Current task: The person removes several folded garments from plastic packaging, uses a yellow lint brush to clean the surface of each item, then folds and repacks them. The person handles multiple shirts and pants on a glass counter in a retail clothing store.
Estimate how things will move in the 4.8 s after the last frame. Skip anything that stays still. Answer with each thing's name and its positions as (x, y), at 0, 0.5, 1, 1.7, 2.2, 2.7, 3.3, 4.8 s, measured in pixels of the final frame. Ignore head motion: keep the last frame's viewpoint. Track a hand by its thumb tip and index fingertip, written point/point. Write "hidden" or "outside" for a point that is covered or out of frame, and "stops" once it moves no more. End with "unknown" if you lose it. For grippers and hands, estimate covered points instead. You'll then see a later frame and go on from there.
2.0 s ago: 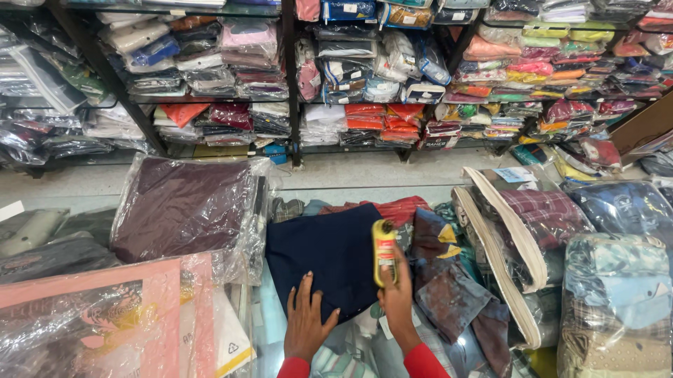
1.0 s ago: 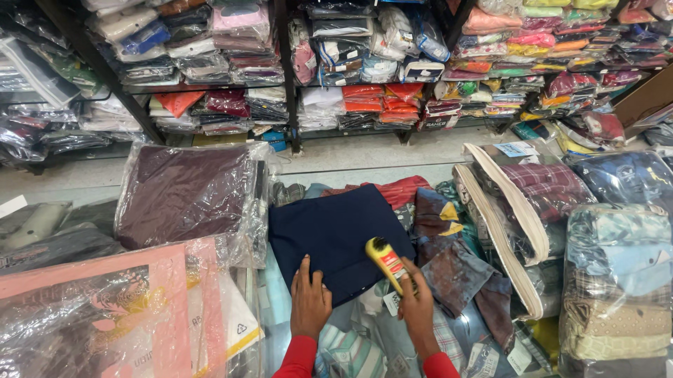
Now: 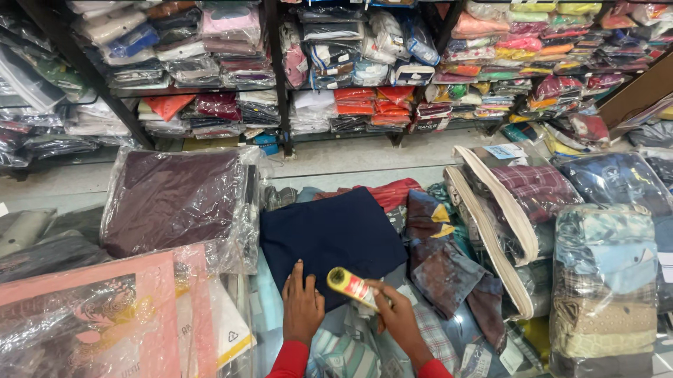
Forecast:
yellow lint brush: (356, 289) (396, 262) (375, 261) (448, 255) (451, 250) stops
folded navy garment: (331, 244) (331, 244) (331, 244) (336, 250) (360, 242) (362, 240) (359, 260) (377, 262)
pink-bordered plastic bag: (103, 317) (103, 317) (103, 317) (103, 317) (103, 317) (103, 317) (103, 317) (199, 337)
left hand: (314, 289)/(312, 277) (314, 287)/(312, 274) (315, 288)/(312, 274) (296, 261)/(295, 280) (344, 249)/(342, 242) (331, 156)/(355, 174) (338, 273)/(318, 257) (283, 347)/(282, 330)
right hand: (375, 286)/(365, 280) (416, 276)/(410, 263) (399, 267)/(392, 255) (441, 280)/(463, 256) (385, 250)/(394, 214) (415, 233)/(409, 227) (384, 276)/(402, 231) (376, 276)/(383, 253)

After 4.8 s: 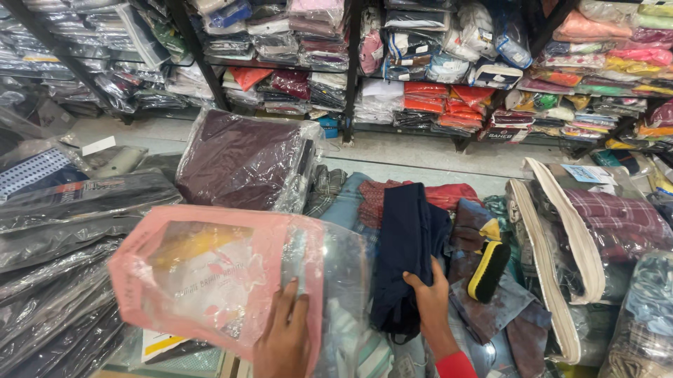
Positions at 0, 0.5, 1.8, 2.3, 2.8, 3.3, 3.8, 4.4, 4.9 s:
folded navy garment: (408, 257) (578, 244) (422, 306) (418, 287) (411, 234) (390, 216) (387, 232) (388, 232) (375, 223)
pink-bordered plastic bag: (231, 283) (414, 192) (399, 153) (411, 198) (416, 220) (395, 223) (387, 237) (387, 241) (374, 231)
left hand: (301, 314)/(304, 298) (408, 266)/(425, 248) (393, 250)/(405, 239) (417, 280)/(434, 274) (438, 314)/(451, 287) (366, 243)/(375, 233) (343, 312)/(340, 304) (338, 310)/(336, 320) (320, 308)/(316, 307)
right hand: (405, 273)/(418, 253) (546, 291)/(583, 271) (434, 304)/(448, 269) (410, 299)/(420, 287) (408, 294)/(411, 279) (383, 273)/(384, 256) (389, 288)/(388, 272) (360, 271)/(362, 254) (335, 280)/(331, 262)

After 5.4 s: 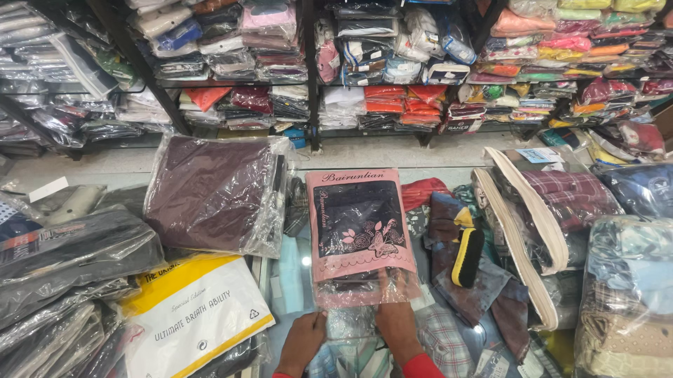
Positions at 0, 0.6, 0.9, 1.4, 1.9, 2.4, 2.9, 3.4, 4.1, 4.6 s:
folded navy garment: (360, 233) (360, 235) (359, 235) (358, 240) (358, 240) (358, 240) (357, 241) (368, 150) (208, 190) (188, 182)
pink-bordered plastic bag: (361, 237) (361, 242) (361, 242) (360, 247) (358, 242) (357, 240) (358, 241) (371, 153) (210, 195) (193, 187)
clear plastic bag with Shreevaans logo: (73, 248) (73, 248) (73, 248) (73, 248) (73, 248) (73, 248) (73, 248) (73, 248) (73, 248) (57, 258)
left hand: (323, 312)/(320, 323) (322, 322)/(324, 334) (323, 322)/(321, 333) (295, 323)/(317, 291) (311, 322)/(315, 310) (304, 280)/(304, 282) (308, 271)/(319, 274) (248, 237)/(276, 228) (189, 251)/(193, 238) (129, 255)/(99, 226)
right hand: (381, 299)/(384, 265) (387, 291)/(396, 270) (395, 287)/(402, 270) (448, 288)/(439, 254) (419, 303)/(405, 292) (411, 273)/(425, 260) (348, 286)/(353, 252) (444, 177)/(425, 162) (257, 174)/(253, 175) (225, 186)/(230, 165)

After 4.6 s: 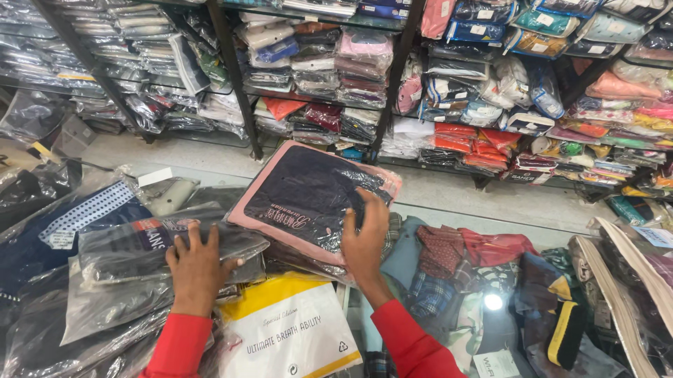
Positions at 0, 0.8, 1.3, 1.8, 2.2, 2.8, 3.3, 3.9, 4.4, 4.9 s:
folded dark grey garment with white logo: (168, 247) (188, 310) (410, 293) (471, 336) (505, 339) (479, 315) (454, 301) (468, 314) stops
clear plastic bag with Shreevaans logo: (161, 249) (165, 315) (418, 262) (448, 335) (482, 344) (546, 324) outside (467, 147) (334, 194) (336, 196)
left hand: (236, 261)/(215, 227) (67, 316)/(80, 281) (340, 227)/(352, 226) (404, 357)/(403, 358) (460, 320)/(444, 280) (411, 299)/(406, 292) (398, 307)/(395, 295) (402, 312)/(397, 295) (396, 313)/(389, 288) (404, 314)/(377, 291)
right hand: (350, 213)/(359, 192) (344, 226)/(331, 222) (474, 308)/(442, 299) (538, 354)/(541, 349) (531, 344)/(575, 331) (526, 263)/(529, 224) outside (599, 218)/(608, 201) (398, 243)/(403, 221) (467, 301)/(461, 290)

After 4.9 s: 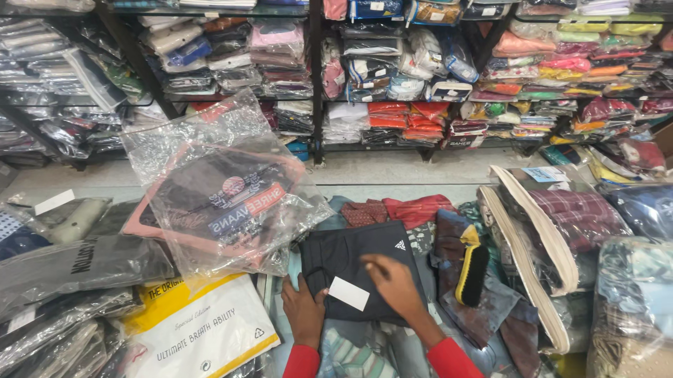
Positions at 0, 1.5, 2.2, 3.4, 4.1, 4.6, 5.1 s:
yellow lint brush: (471, 274) (415, 256) (473, 273) (468, 269) (402, 240) (432, 233) (450, 245)
folded dark grey garment with white logo: (361, 273) (361, 273) (368, 278) (373, 256) (359, 256) stops
left hand: (326, 290)/(299, 272) (329, 300)/(304, 288) (329, 286)/(304, 281) (352, 300)/(352, 281) (339, 333)/(346, 296) (339, 329)/(345, 297) (336, 274)/(340, 262)
right hand: (369, 265)/(365, 257) (404, 257)/(425, 232) (463, 278)/(488, 262) (458, 276)/(482, 260) (394, 250)/(411, 227) (423, 233)/(439, 220) (399, 242)/(399, 223)

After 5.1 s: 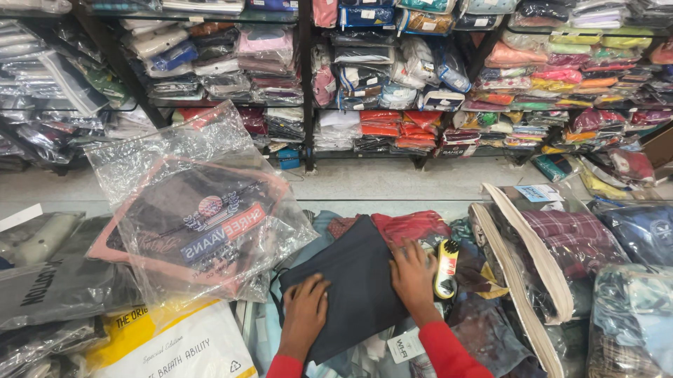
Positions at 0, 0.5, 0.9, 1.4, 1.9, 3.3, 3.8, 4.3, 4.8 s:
yellow lint brush: (447, 269) (447, 269) (447, 269) (447, 269) (447, 269) (450, 262) (371, 264) (384, 269) (368, 299)
left hand: (324, 296)/(328, 283) (326, 270)/(322, 255) (322, 273)/(326, 266) (319, 275)/(310, 249) (317, 276)/(317, 253) (321, 310)/(304, 283) (319, 312)/(301, 286) (321, 314)/(303, 286) (322, 319)/(305, 291)
right hand: (392, 262)/(392, 241) (364, 246)/(363, 237) (365, 250)/(353, 220) (364, 245)/(365, 234) (365, 250)/(364, 229) (427, 260)/(449, 241) (374, 281)/(364, 249) (373, 278)/(377, 251) (370, 308)/(359, 283)

